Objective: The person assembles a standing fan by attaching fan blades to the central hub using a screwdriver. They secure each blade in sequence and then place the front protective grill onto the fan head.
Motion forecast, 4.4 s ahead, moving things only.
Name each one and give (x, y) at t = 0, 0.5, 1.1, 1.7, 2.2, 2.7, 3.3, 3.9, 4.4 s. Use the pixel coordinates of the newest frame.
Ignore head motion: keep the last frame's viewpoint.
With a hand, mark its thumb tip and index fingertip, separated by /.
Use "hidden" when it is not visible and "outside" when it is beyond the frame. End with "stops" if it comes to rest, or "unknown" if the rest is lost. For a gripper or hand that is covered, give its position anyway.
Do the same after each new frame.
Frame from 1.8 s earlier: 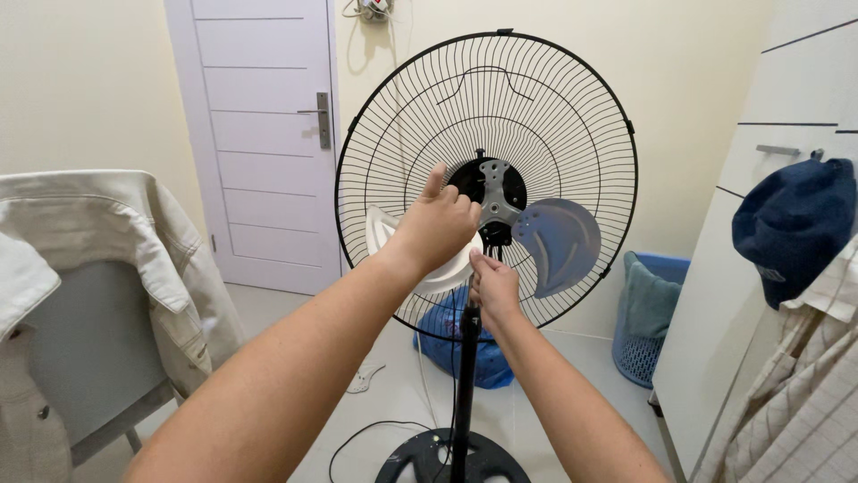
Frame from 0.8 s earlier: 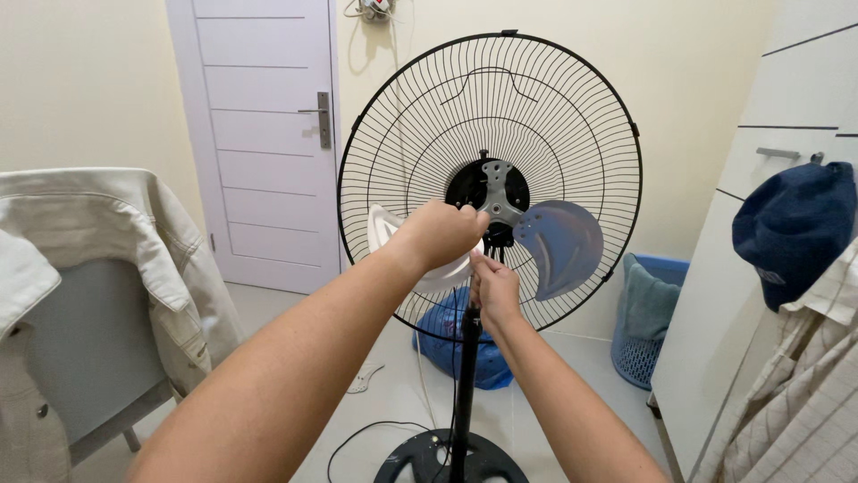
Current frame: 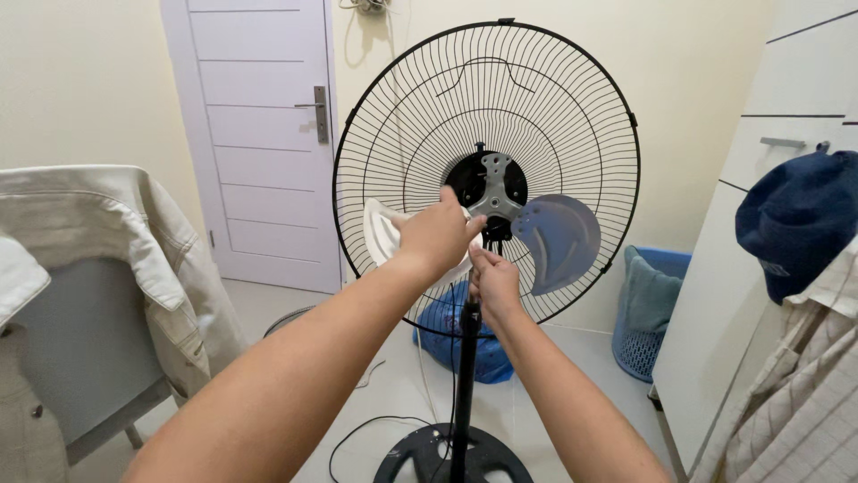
curved metal fan blade: (418, 258) (431, 269) (431, 269) (436, 268) (433, 268) (435, 270) (435, 269) stops
left hand: (482, 220)/(445, 205) (474, 214)/(468, 215) (467, 227)/(479, 201) (459, 220)/(456, 217) (456, 211)/(454, 212) (454, 217)/(458, 208) (448, 227)/(462, 200) (456, 242)/(439, 237) (439, 234)/(439, 235)

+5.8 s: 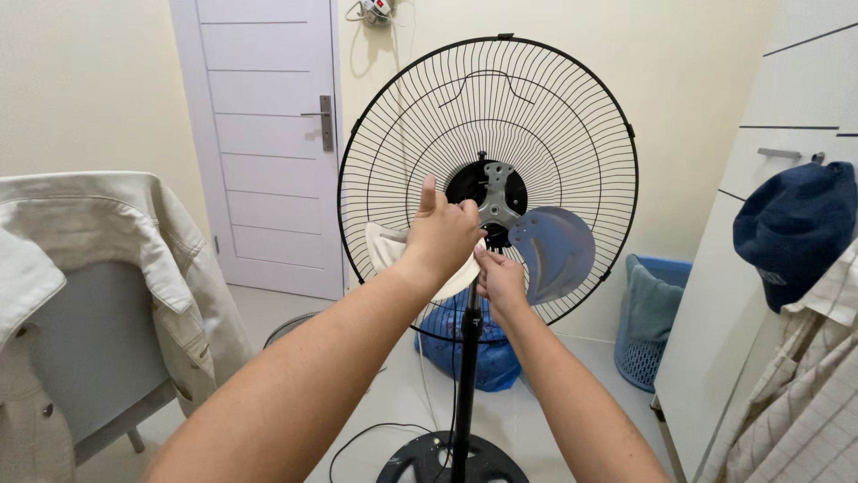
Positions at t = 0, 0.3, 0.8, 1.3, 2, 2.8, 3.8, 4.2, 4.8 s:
red-collared screwdriver: hidden hidden hidden (449, 235) (476, 226) (487, 225) (366, 275) (348, 371) (431, 476)
curved metal fan blade: (429, 272) (431, 273) (432, 269) (433, 268) (420, 258) (419, 261) (427, 295) (405, 404) (429, 410)
left hand: (475, 231)/(453, 220) (461, 231)/(467, 222) (448, 232)/(448, 224) (449, 241)/(431, 242) (466, 235)/(457, 229) (474, 238)/(462, 230) (386, 278)/(390, 289) (364, 377)/(361, 388) (401, 451)/(407, 424)
right hand: (480, 248)/(471, 258) (480, 247)/(473, 261) (480, 247)/(472, 260) (478, 246)/(469, 259) (474, 249)/(467, 261) (477, 252)/(469, 263) (480, 289)/(476, 307) (457, 403)/(450, 422) (440, 410)/(418, 408)

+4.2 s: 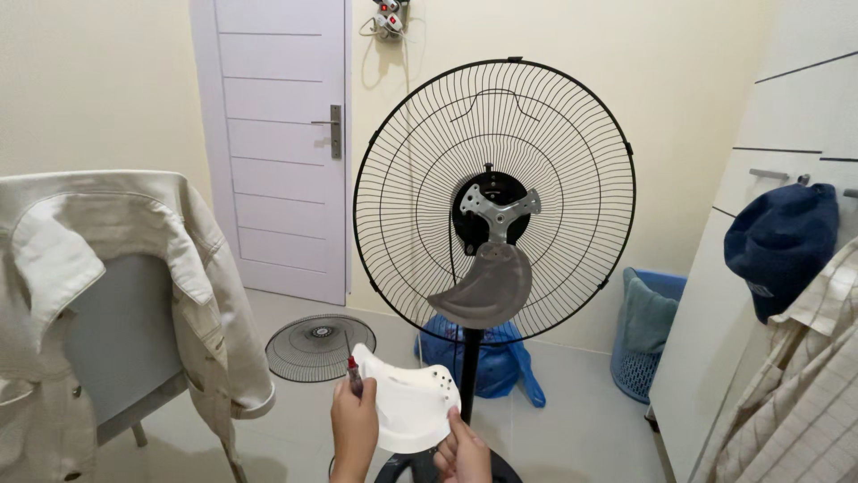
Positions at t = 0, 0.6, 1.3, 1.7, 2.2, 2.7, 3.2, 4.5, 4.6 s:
red-collared screwdriver: (354, 370) (433, 473) (403, 470) (331, 387) (289, 240) (288, 265) (265, 316) (304, 393) (303, 394)
curved metal fan blade: (408, 405) (429, 419) (360, 441) (275, 344) (249, 242) (266, 260) (274, 282) (299, 348) (300, 349)
left hand: (370, 376)/(366, 387) (404, 448)/(411, 422) (371, 443)/(366, 430) (300, 370)/(301, 362) (282, 254)/(276, 252) (290, 270)/(289, 277) (274, 310)/(279, 323) (305, 400)/(302, 406) (306, 397)/(304, 404)
right hand: (458, 407)/(451, 425) (440, 414)/(419, 412) (395, 400)/(388, 393) (353, 366)/(342, 359) (373, 280)/(357, 280) (389, 286)/(373, 288) (385, 319)/(371, 319) (325, 365)/(324, 379) (322, 369)/(322, 382)

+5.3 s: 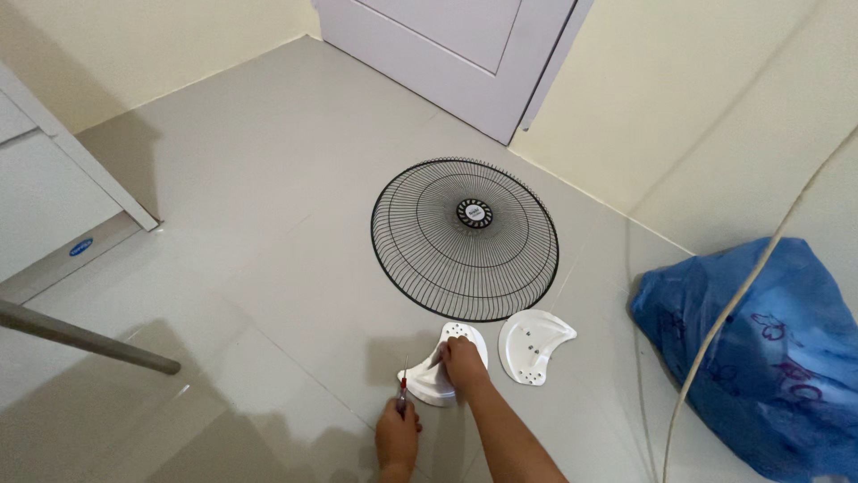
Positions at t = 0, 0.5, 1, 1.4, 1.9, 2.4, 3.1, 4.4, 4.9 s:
red-collared screwdriver: (402, 386) (407, 391) (406, 401) (443, 463) outside outside hidden hidden hidden
curved metal fan blade: (440, 369) (447, 369) (489, 388) stops
left hand: (410, 402)/(410, 411) (411, 404)/(410, 415) (415, 411)/(415, 427) (452, 461)/(454, 475) outside outside unknown
right hand: (443, 345)/(448, 348) (446, 367)/(446, 358) (484, 370)/(491, 360) (557, 438)/(573, 424) outside outside unknown

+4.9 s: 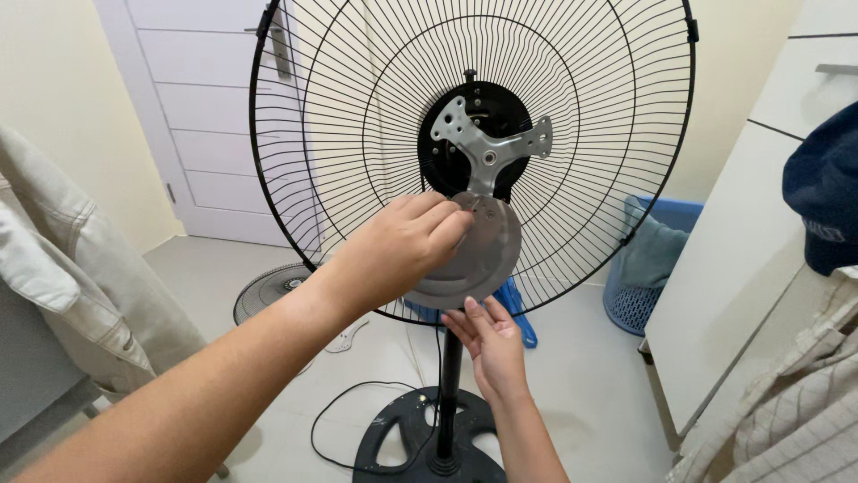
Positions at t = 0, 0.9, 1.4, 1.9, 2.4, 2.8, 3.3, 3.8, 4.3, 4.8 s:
curved metal fan blade: (471, 255) (476, 261) (496, 264) (498, 259) (483, 263) stops
left hand: (448, 248)/(463, 222) (476, 228)/(479, 219) (478, 227)/(485, 214) (476, 254)/(481, 228) (476, 228)/(467, 222) (468, 231)/(467, 227) (471, 201)/(453, 216) (446, 224)/(458, 213) (436, 239)/(460, 198) (466, 217)/(438, 220)

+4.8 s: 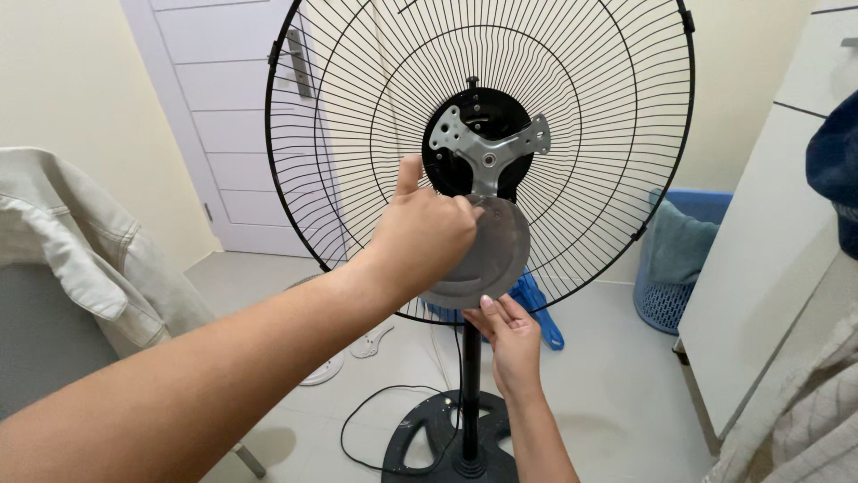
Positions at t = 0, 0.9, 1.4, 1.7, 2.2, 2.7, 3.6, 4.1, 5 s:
left hand: (470, 217)/(443, 220) (462, 212)/(460, 215) (473, 226)/(473, 221) (470, 222)/(484, 199) (476, 237)/(500, 210) (477, 235)/(440, 241) (465, 230)/(494, 209) (468, 217)/(495, 189) (473, 223)/(462, 219)

